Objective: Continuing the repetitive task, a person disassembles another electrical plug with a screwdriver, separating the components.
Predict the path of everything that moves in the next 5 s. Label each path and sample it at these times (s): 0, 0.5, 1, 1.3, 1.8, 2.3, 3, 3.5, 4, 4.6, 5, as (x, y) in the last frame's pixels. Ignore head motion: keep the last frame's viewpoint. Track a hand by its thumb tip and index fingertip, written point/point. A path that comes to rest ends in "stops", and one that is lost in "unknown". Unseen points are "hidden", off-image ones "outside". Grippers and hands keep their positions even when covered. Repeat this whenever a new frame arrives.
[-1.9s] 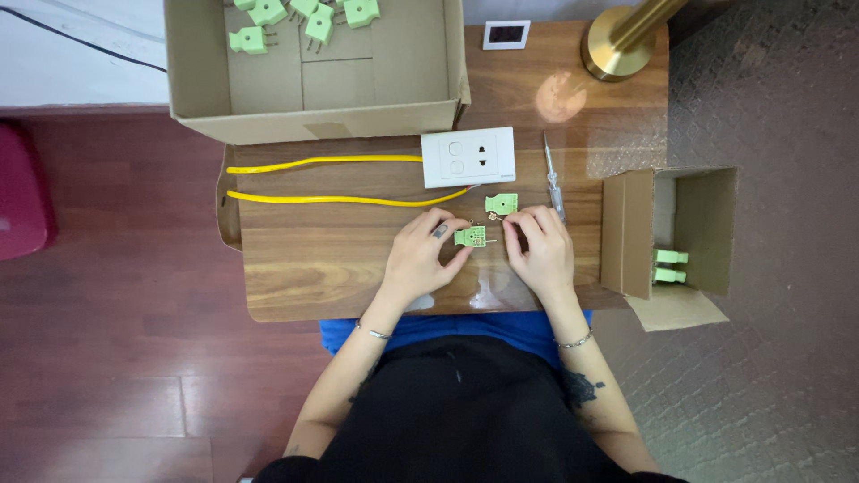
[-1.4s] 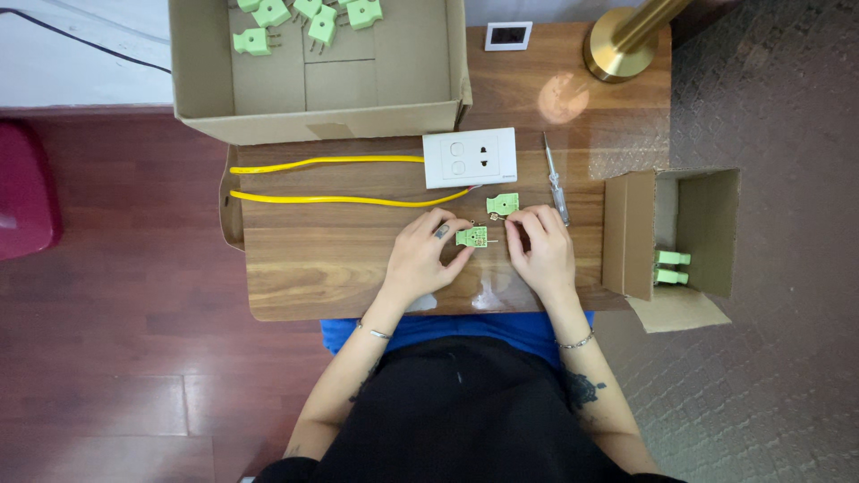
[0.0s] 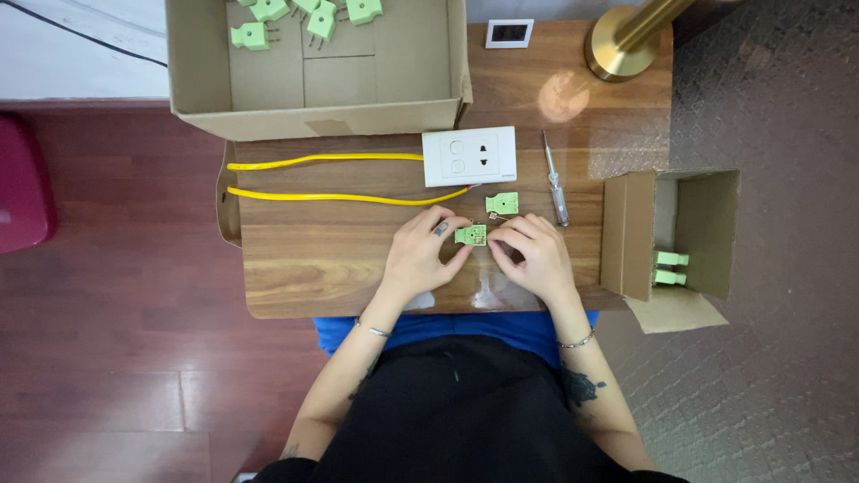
yellow cable: (348, 196) (348, 196) (348, 196) (348, 196) (348, 196) (347, 197) (344, 218) stops
left hand: (469, 247)/(469, 226) (469, 247)/(469, 226) (468, 248)/(469, 227) (467, 248)/(468, 227) (466, 247)/(467, 224) (446, 213)/(461, 195) (443, 233)/(451, 228) (449, 243)/(453, 240) stops
right hand: (490, 241)/(490, 240) (501, 230)/(500, 231) (504, 228)/(503, 227) (500, 233)/(498, 229) (484, 246)/(484, 228) stops

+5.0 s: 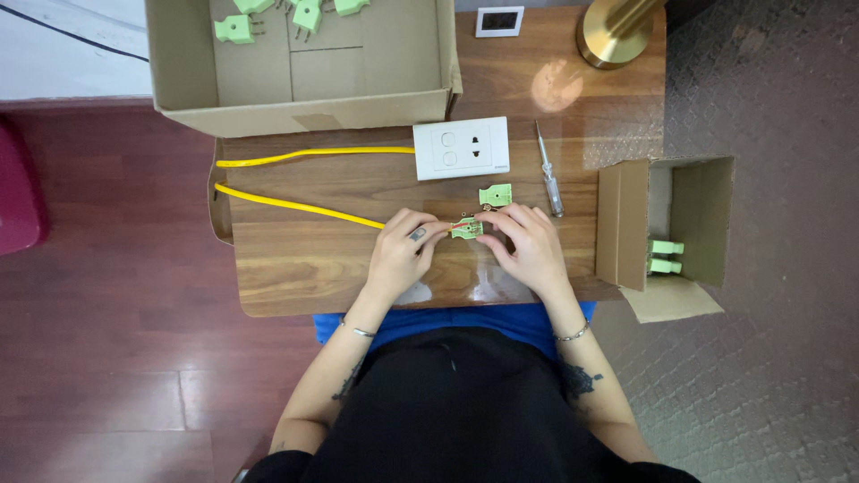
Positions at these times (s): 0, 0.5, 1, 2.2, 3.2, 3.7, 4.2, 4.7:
metal plug prong: hidden hidden (489, 215) (479, 230) stops
right hand: (478, 236)/(478, 219) (477, 237)/(478, 218) (486, 232)/(489, 216) (488, 231)/(484, 232) (487, 235)/(485, 231) (501, 219)/(501, 217) stops

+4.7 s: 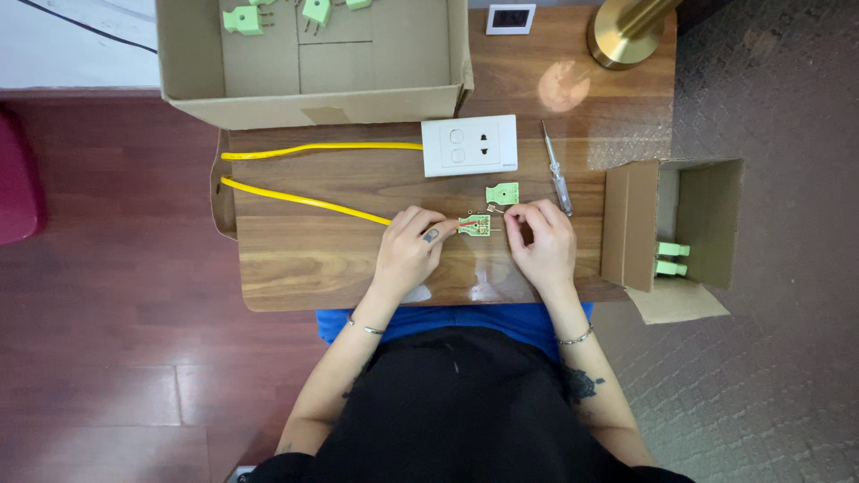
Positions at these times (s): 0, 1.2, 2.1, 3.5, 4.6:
right hand: (510, 215)/(509, 215) (502, 218)/(496, 217) (490, 224)/(490, 223) (508, 205)/(504, 191) (509, 203)/(514, 180)

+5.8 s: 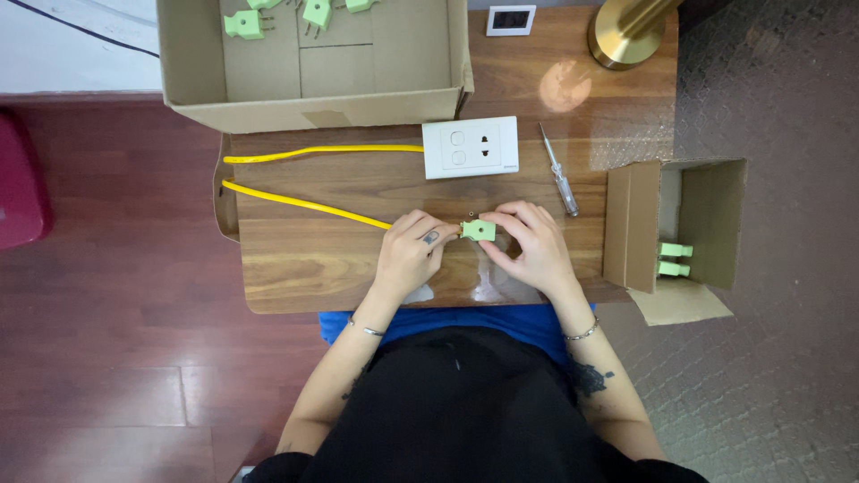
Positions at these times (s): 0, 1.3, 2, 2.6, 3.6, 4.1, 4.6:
left hand: (451, 228)/(457, 232) (470, 239)/(471, 231) (467, 238)/(470, 241) (471, 236)/(469, 236) (458, 215)/(458, 210) (474, 239)/(473, 233) (474, 240)/(473, 233)
right hand: (482, 240)/(482, 216) (483, 239)/(483, 232) (484, 241)/(483, 239) (480, 242)/(481, 226) stops

